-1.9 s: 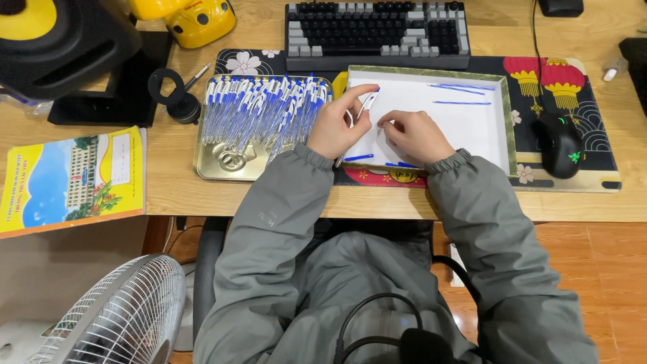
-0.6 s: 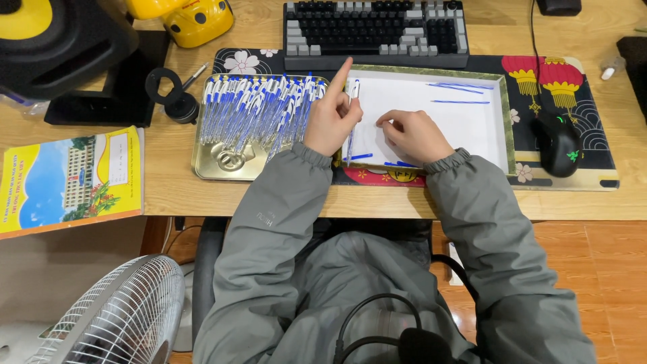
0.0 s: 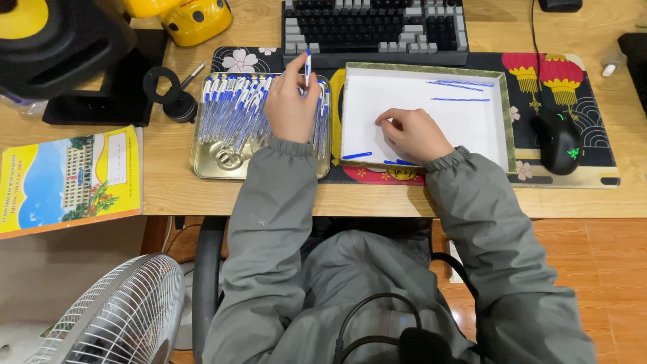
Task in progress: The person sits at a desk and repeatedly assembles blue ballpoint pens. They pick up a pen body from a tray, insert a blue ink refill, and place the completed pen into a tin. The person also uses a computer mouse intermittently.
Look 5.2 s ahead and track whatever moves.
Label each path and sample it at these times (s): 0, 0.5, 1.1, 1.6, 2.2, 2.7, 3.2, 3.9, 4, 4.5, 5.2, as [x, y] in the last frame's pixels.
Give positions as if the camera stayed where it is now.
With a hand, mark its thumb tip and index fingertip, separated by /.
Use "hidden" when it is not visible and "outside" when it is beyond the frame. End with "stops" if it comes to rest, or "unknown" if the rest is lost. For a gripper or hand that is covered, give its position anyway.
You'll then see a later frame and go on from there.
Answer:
clear pen body with white clip: hidden hidden hidden hidden hidden hidden hidden [370, 74] [360, 63] [331, 80] [335, 86]
left hand: [311, 79]/[307, 58] [350, 105]/[361, 97] [362, 115]/[372, 112] [363, 115]/[372, 112] [363, 118]/[371, 116] [372, 128]/[369, 133] [371, 126]/[368, 132] [356, 100]/[355, 71] [349, 94]/[343, 61] [335, 85]/[338, 72] [341, 87]/[347, 74]
right hand: [387, 123]/[379, 127] [424, 98]/[424, 96] [386, 162]/[387, 156] [405, 160]/[407, 155] [390, 159]/[395, 157] [445, 165]/[448, 160] [444, 160]/[448, 159] [389, 70]/[388, 70] [383, 75]/[379, 77] [349, 95]/[352, 84] [348, 93]/[352, 89]

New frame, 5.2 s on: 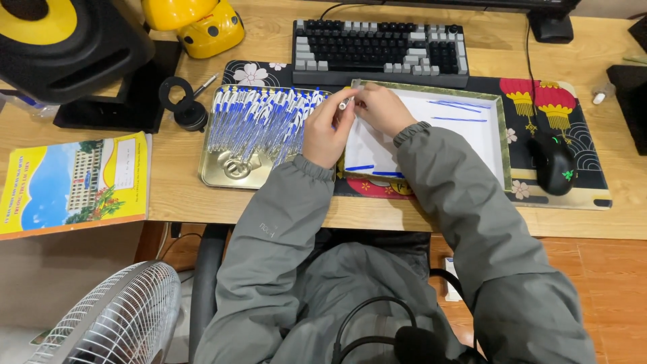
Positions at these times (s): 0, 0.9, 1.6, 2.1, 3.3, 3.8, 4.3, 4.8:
clear pen body with white clip: [346, 102] [358, 105] [356, 110] [352, 108] [360, 112] [356, 121] [358, 119] [360, 125]
thin blue ink refill: [459, 119] [459, 119] [459, 119] [458, 120] [433, 92] [407, 89] hidden hidden
short blue pen plunger: [360, 168] [360, 168] [360, 168] [360, 168] [360, 168] [360, 168] [364, 166] [385, 127]
left hand: [352, 104]/[358, 91] [366, 113]/[367, 90] [366, 115]/[368, 93] [362, 109]/[359, 96] [368, 116]/[366, 99] [371, 119]/[369, 108] [370, 119]/[368, 108] [374, 123]/[374, 113]
right hand: [354, 109]/[358, 105] [376, 93]/[374, 85] [385, 114]/[379, 111] [453, 130]/[454, 128] [427, 95]/[423, 91] [405, 90]/[402, 84] [370, 168]/[372, 162] [379, 135]/[375, 128]

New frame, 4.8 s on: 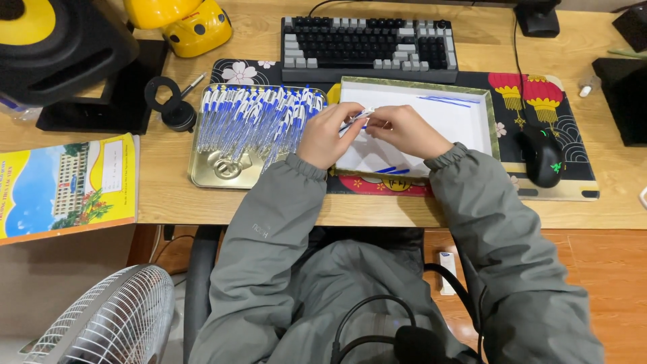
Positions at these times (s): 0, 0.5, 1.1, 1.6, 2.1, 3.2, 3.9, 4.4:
short blue pen plunger: [374, 123] [388, 86] [381, 92] [383, 99] [377, 95] hidden hidden hidden
right hand: [368, 132]/[364, 125] [384, 98]/[383, 89] [375, 102]/[375, 96] [373, 109]/[374, 105] [398, 97]/[388, 80] [399, 115]/[386, 99] [395, 118]/[382, 104] [393, 121]/[380, 104]

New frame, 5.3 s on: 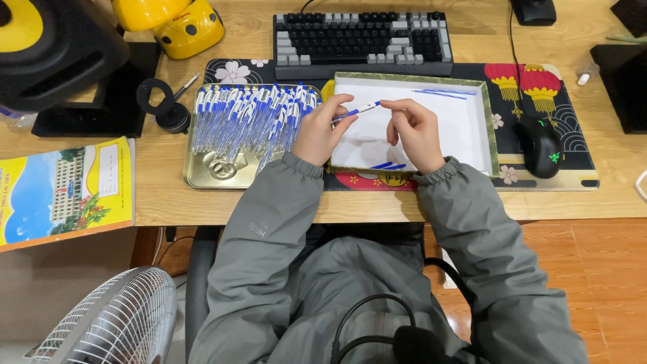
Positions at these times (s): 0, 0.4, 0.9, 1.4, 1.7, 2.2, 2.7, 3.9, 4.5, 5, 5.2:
left hand: [354, 117]/[352, 99] [358, 119]/[355, 107] [356, 118]/[351, 110] [356, 119]/[349, 111] [356, 118]/[349, 110] [353, 118]/[348, 109] [352, 115]/[344, 110] [383, 163]/[386, 152] [385, 178]/[367, 169] [383, 178]/[372, 171] [385, 177]/[364, 171]
right hand: [395, 112]/[380, 103] [391, 115]/[382, 92] [401, 111]/[389, 102] [400, 111]/[385, 110] [394, 116]/[381, 94] [388, 122]/[374, 104] [384, 121]/[370, 118] [417, 160]/[419, 164] [426, 163]/[427, 170] [442, 128]/[438, 126] [441, 125]/[439, 120]

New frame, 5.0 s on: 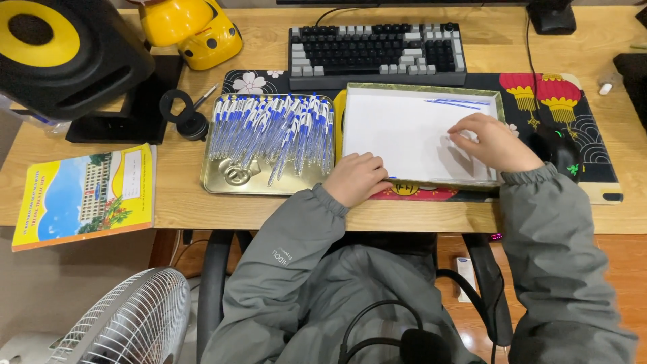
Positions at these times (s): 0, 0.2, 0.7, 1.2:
left hand: [392, 187]/[381, 179] [394, 187]/[373, 179] [391, 172]/[367, 176] [388, 167]/[365, 173]
right hand: [452, 139]/[449, 136] [451, 135]/[449, 130] [442, 132]/[449, 110] [441, 129]/[457, 107]

